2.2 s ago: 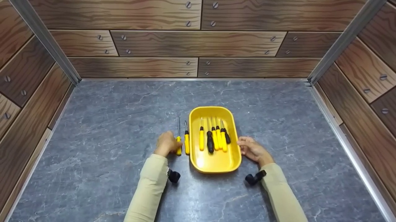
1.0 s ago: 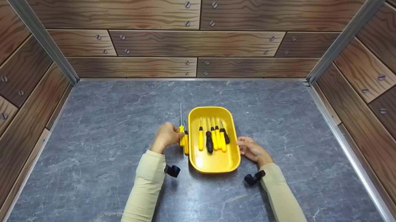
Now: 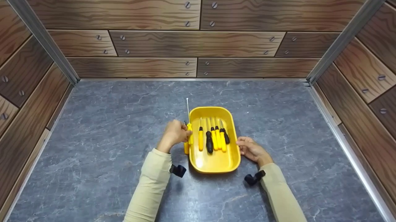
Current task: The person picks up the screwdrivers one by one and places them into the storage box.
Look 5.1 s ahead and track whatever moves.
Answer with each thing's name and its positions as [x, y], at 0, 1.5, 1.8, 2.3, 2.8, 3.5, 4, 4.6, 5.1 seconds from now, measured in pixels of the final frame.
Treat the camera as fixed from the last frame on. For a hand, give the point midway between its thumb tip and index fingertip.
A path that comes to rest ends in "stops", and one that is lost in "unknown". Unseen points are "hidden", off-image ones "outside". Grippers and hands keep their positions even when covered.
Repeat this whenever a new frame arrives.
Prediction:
long screwdriver with all-yellow handle: [189, 126] [201, 132] [203, 133] [205, 135] [205, 138] [205, 141] stops
left hand: [197, 137] [205, 141] [207, 141] [210, 142] stops

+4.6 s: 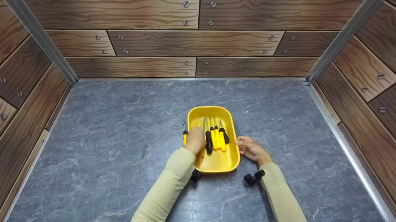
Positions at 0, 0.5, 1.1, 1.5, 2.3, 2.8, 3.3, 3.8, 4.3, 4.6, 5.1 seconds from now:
left hand: [208, 140] [210, 141] [206, 139] [206, 138] [202, 134] [197, 133] [194, 133] [191, 137] [191, 142] [191, 145] [191, 146]

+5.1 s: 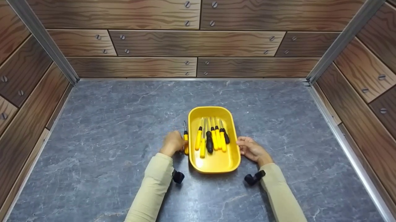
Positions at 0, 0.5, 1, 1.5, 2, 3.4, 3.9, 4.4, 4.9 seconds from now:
yellow screwdriver with black collar: [186, 139] [186, 139] [186, 139] [186, 139] [183, 137] [184, 130] [186, 128] [188, 128] [191, 128]
left hand: [192, 146] [191, 145] [190, 145] [191, 145] [190, 143] [191, 138] [192, 136] [195, 135] [198, 136]

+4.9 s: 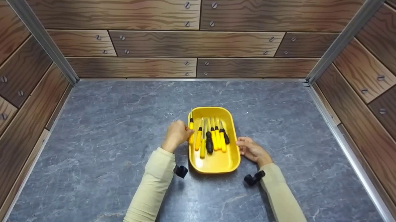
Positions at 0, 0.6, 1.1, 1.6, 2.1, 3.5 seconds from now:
yellow screwdriver with black collar: [191, 128] [195, 131] [197, 130] [200, 131] hidden [195, 142]

